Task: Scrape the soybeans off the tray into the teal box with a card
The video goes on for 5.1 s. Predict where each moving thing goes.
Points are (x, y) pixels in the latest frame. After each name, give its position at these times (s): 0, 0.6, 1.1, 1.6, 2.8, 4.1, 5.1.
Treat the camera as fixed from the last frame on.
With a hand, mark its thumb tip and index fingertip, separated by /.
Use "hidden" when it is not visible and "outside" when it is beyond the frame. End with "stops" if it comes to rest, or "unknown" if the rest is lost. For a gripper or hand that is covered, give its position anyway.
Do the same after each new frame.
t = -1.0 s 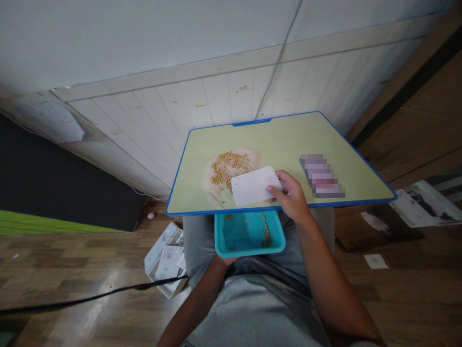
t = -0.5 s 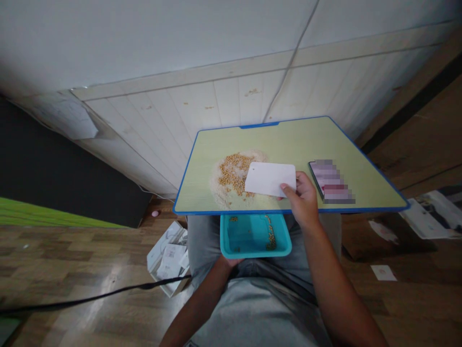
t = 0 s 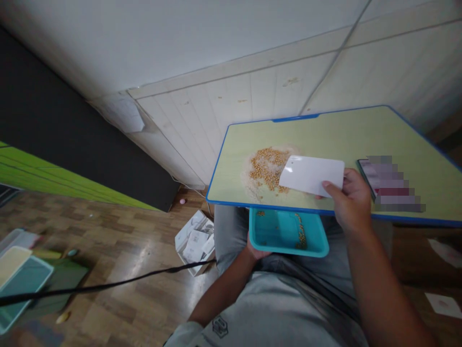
white plastic card: (312, 175) (312, 175) (347, 177) (348, 183) (345, 189) (334, 198) (320, 193)
right hand: (315, 179)/(328, 177) (315, 180)/(330, 175) (343, 191)/(383, 172) (350, 197)/(386, 174) (353, 198)/(374, 176) (344, 204)/(356, 182) (330, 199)/(341, 180)

